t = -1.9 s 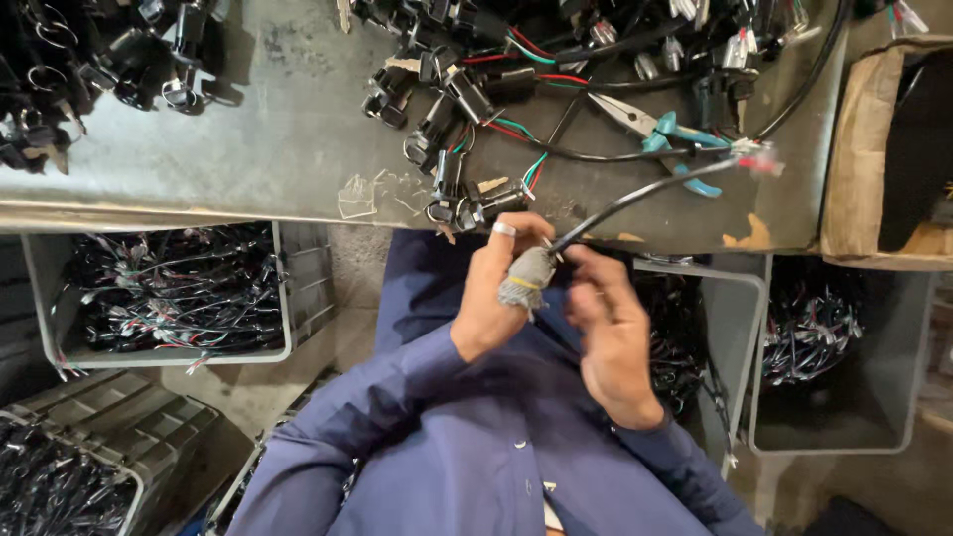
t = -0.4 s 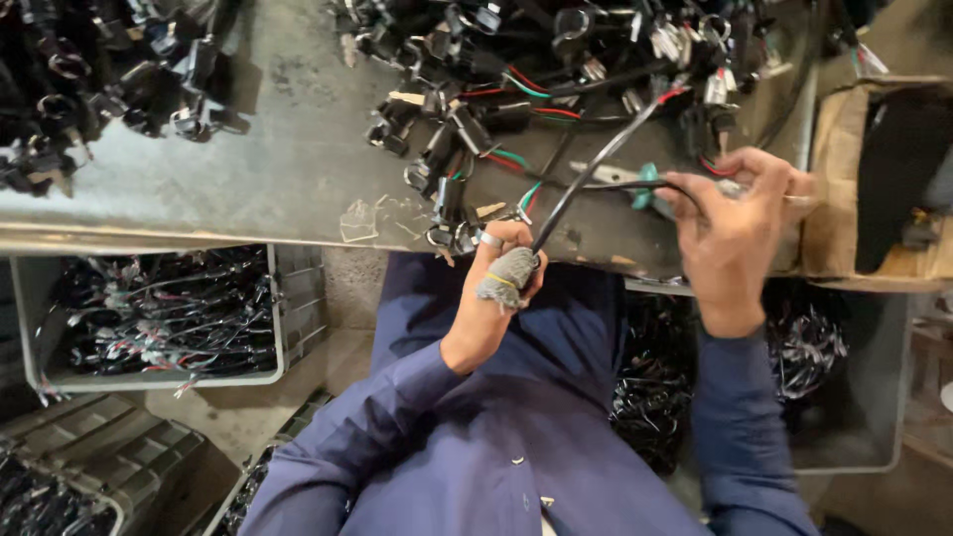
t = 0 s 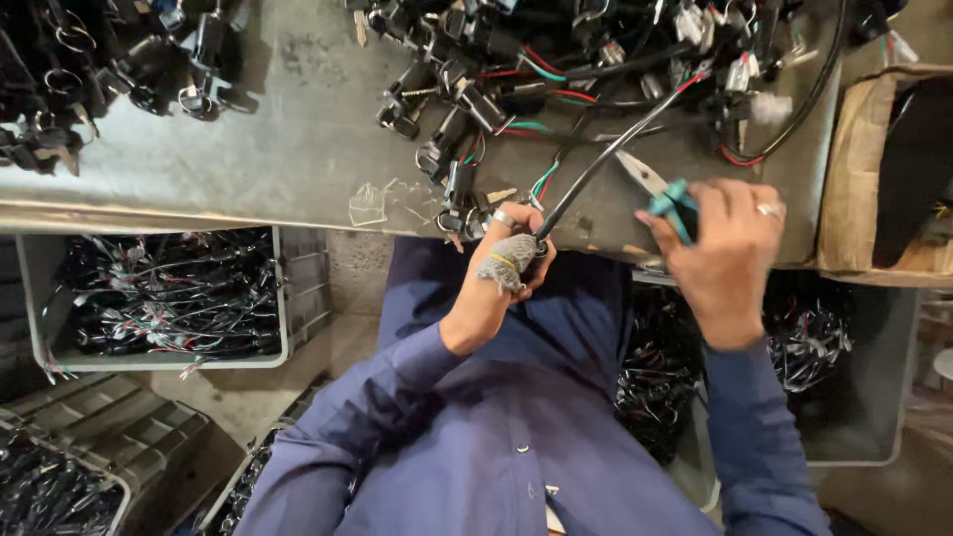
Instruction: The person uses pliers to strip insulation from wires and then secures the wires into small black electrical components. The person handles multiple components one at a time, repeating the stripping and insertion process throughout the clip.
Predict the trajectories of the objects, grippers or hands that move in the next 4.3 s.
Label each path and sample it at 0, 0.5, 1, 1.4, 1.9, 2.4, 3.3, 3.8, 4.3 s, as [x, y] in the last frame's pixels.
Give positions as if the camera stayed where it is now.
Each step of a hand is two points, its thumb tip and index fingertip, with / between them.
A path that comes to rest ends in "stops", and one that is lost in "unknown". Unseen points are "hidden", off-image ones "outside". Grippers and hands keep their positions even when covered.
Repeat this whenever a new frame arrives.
teal-handled pliers: [666, 198] [603, 312] [614, 304] [599, 312] [595, 309] [584, 316] [644, 287] [671, 159] [671, 159]
black key switch with cable: [538, 244] [554, 301] [546, 287] [545, 293] [543, 279] [540, 278] hidden hidden hidden
black key switch with cable: [481, 107] [481, 107] [481, 107] [481, 107] [481, 107] [481, 107] [481, 107] [493, 88] [562, 328]
left hand: [530, 241]/[533, 233] [565, 309]/[573, 274] [555, 321]/[565, 268] [559, 305]/[554, 285] [535, 307]/[538, 269] [522, 299]/[529, 260] [364, 233]/[352, 146] [478, 102]/[493, 86] [585, 335]/[590, 306]
right hand: [647, 227]/[694, 201] [598, 335]/[598, 289] [632, 337]/[610, 277] [628, 327]/[613, 285] [604, 328]/[597, 303] [586, 339]/[584, 308] [627, 273]/[636, 249] [632, 220]/[645, 184] [854, 272]/[788, 302]

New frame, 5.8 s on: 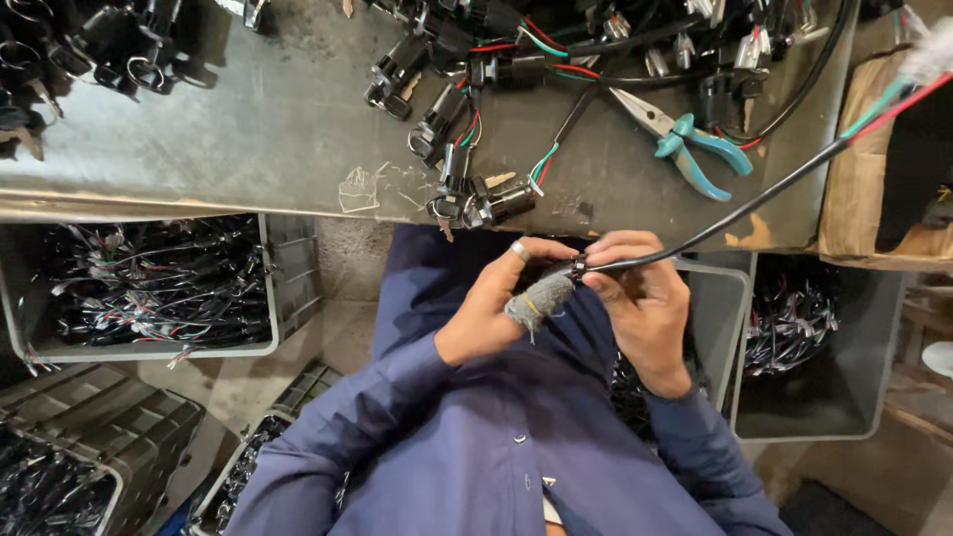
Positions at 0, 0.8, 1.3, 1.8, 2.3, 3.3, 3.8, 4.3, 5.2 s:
teal-handled pliers: [673, 136] [673, 136] [673, 136] [673, 136] [608, 317] [593, 292] [586, 297] [573, 307] [633, 202]
black key switch with cable: [573, 270] [578, 255] [570, 264] [576, 262] [561, 269] [546, 272] [544, 269] [537, 266] hidden
left hand: [563, 296]/[569, 255] [574, 270]/[580, 231] [578, 274]/[584, 234] [570, 257]/[582, 230] [568, 259]/[583, 232] [553, 286]/[547, 266] [530, 289]/[529, 255] [515, 288]/[519, 249] [461, 228]/[484, 171]
right hand: [594, 277]/[609, 258] [595, 296]/[584, 260] [587, 298]/[584, 268] [652, 182]/[709, 151] [593, 349]/[596, 300] [620, 305]/[606, 268] [599, 309]/[592, 285] [571, 328]/[574, 297] [650, 235]/[660, 189]

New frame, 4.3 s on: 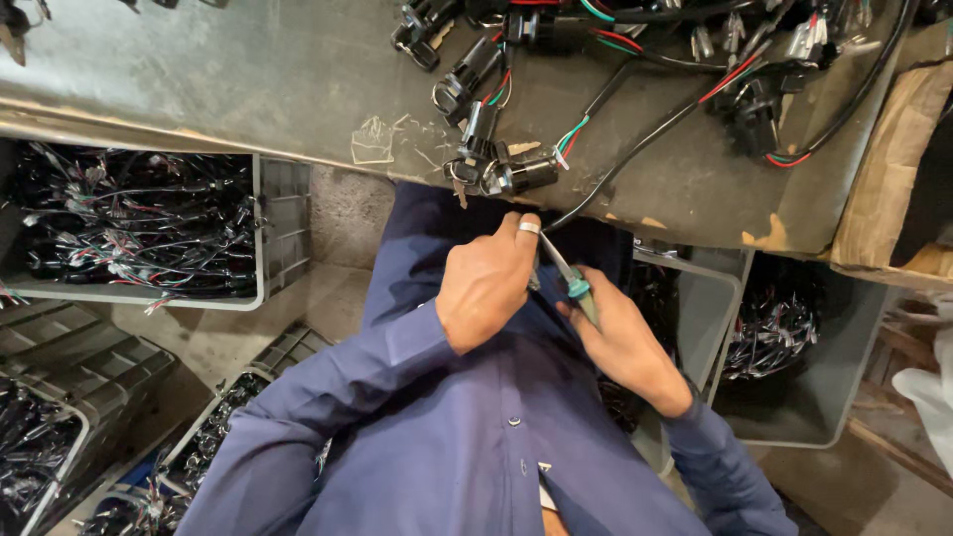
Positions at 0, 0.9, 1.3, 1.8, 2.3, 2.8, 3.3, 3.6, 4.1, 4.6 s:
teal-handled pliers: [576, 286] [656, 182] [718, 109] stops
black key switch with cable: [529, 171] [529, 160] [514, 207] [561, 265] [579, 272] [592, 255] [587, 250] [587, 250] [550, 223] [589, 263]
left hand: [517, 261]/[526, 221] [473, 189]/[507, 128] [547, 163]/[578, 186] [564, 277]/[592, 254] [584, 282]/[597, 255] [579, 273]/[590, 256] [578, 274]/[594, 232] [572, 276]/[609, 235] [552, 221]/[557, 192] [601, 284]/[602, 233]
right hand: [567, 308]/[574, 276] [666, 220]/[686, 172] [642, 183]/[644, 132] [890, 49]/[840, 72] outside/[927, 189] [626, 254]/[610, 230] [600, 254]/[612, 242] [606, 259]/[614, 255] [575, 269]/[572, 225] [600, 287]/[596, 258]

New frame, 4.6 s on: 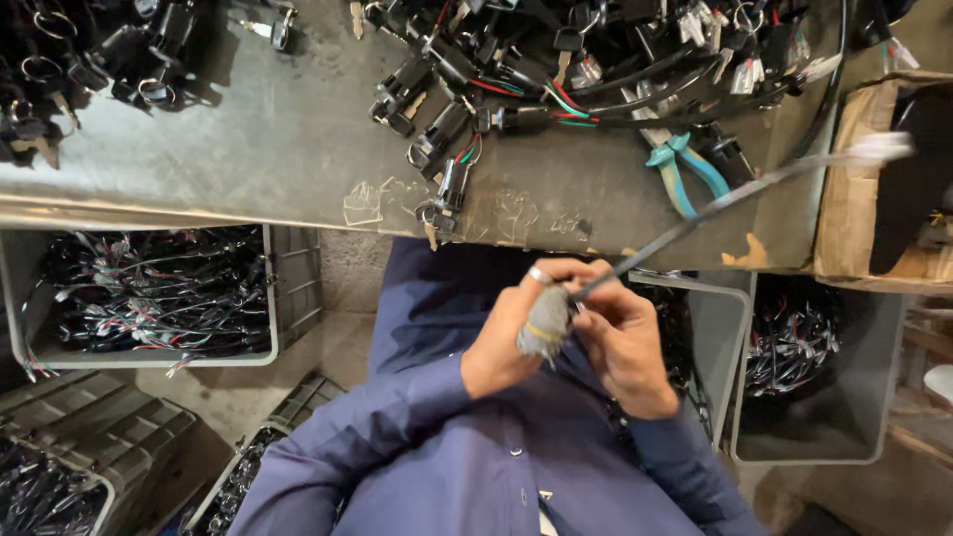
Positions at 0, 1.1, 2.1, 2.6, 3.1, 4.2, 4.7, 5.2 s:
teal-handled pliers: [669, 152] [656, 297] [588, 293] [585, 305] [577, 300] [589, 211] [619, 156] [619, 156]
black key switch with cable: [573, 298] [541, 254] [533, 280] [535, 280] [521, 265] hidden hidden hidden
black key switch with cable: [526, 74] [526, 74] [526, 74] [526, 74] [526, 74] [515, 68] [625, 214] [626, 333]
left hand: [584, 317]/[579, 270] [535, 246]/[540, 238] [541, 302]/[543, 270] [542, 302]/[536, 278] [511, 293]/[513, 252] [515, 101]/[541, 72] [616, 235]/[623, 196] [600, 351]/[615, 325]
right hand: [586, 320]/[580, 293] [605, 322]/[622, 294] [606, 320]/[594, 275] [594, 317]/[581, 284] [581, 321]/[581, 294] [597, 243]/[610, 196] [729, 163]/[649, 126] [879, 230]/[805, 270]

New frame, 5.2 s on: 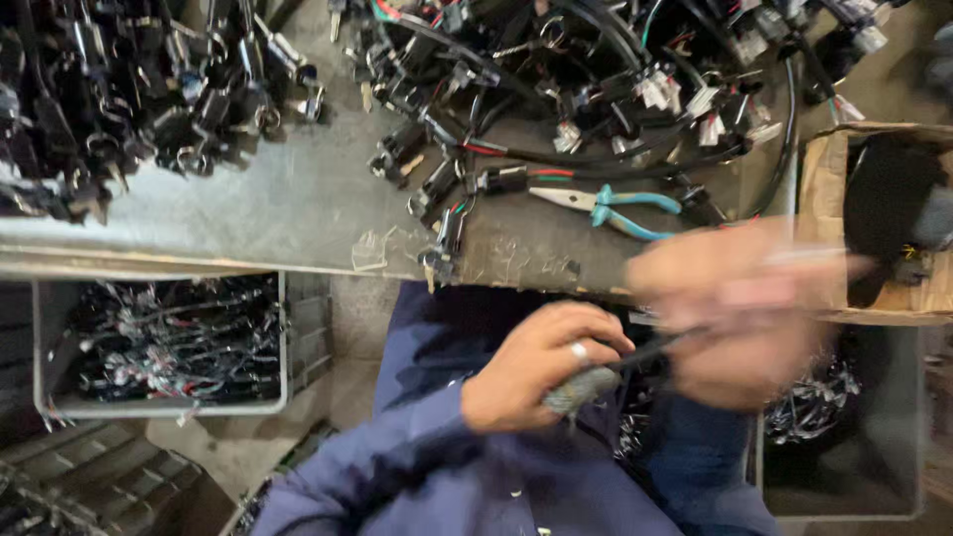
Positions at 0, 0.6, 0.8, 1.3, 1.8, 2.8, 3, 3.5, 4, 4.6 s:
teal-handled pliers: [603, 205] [603, 205] [603, 205] [603, 205] [603, 205] [621, 246] [577, 369] [598, 349] [584, 340] [577, 356]
black key switch with cable: [610, 368] [575, 318] [552, 315] [558, 325] [541, 301] [528, 297] [531, 307] [540, 349] [533, 324] [530, 320]
left hand: [592, 388]/[605, 363] [565, 333]/[574, 317] [545, 325]/[552, 281] [544, 352]/[566, 316] [546, 318]/[546, 277] [531, 292]/[532, 267] [529, 299]/[545, 282] [560, 351]/[572, 302] [539, 336]/[532, 315] [520, 343]/[523, 314]
right hand: [821, 273]/[766, 309] [598, 308]/[583, 299] [582, 321]/[582, 305] [554, 326]/[563, 320] [548, 344]/[552, 303] [611, 265]/[646, 246] [559, 396]/[563, 365] [606, 358]/[595, 324] [613, 357]/[596, 324] [582, 367]/[585, 349]

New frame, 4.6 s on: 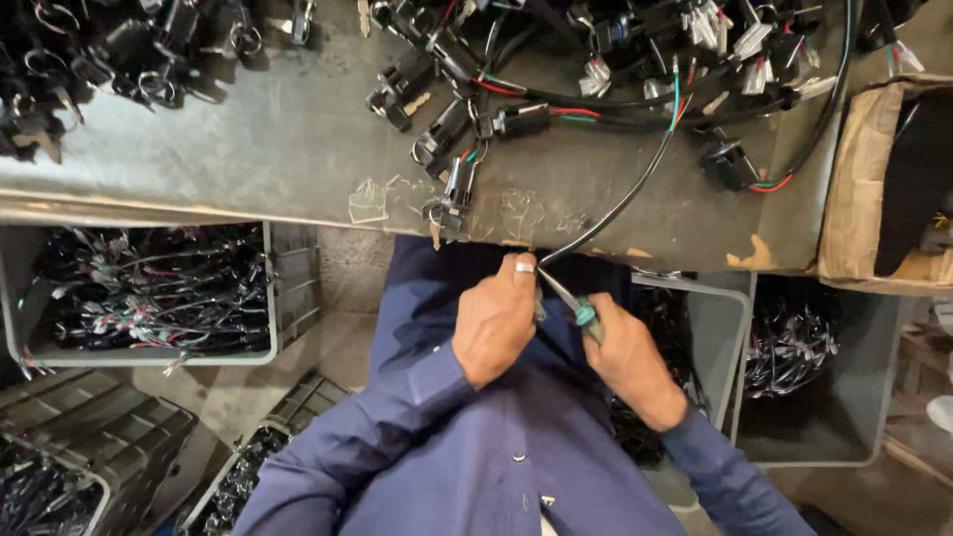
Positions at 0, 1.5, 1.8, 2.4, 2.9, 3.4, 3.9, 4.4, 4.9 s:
teal-handled pliers: [582, 311] [625, 317] [598, 190] [659, 139] stops
black key switch with cable: [523, 121] [523, 121] [522, 110] [586, 312] [667, 353] [612, 305] [600, 273] [598, 285] [565, 267]
left hand: [524, 297]/[527, 266] [348, 196]/[305, 138] [498, 138]/[534, 80] [594, 318]/[602, 305] [640, 372]/[664, 338] [594, 310]/[608, 295] [581, 290]/[593, 245] [567, 312]/[605, 270] [574, 286]/[571, 230]
right hand: [586, 322]/[590, 303] [609, 297]/[618, 276] [611, 231]/[625, 178] [923, 150]/[867, 149] outside/[868, 311] [762, 254]/[706, 286] [626, 287]/[629, 269] [593, 292]/[613, 239] [564, 308]/[564, 268]

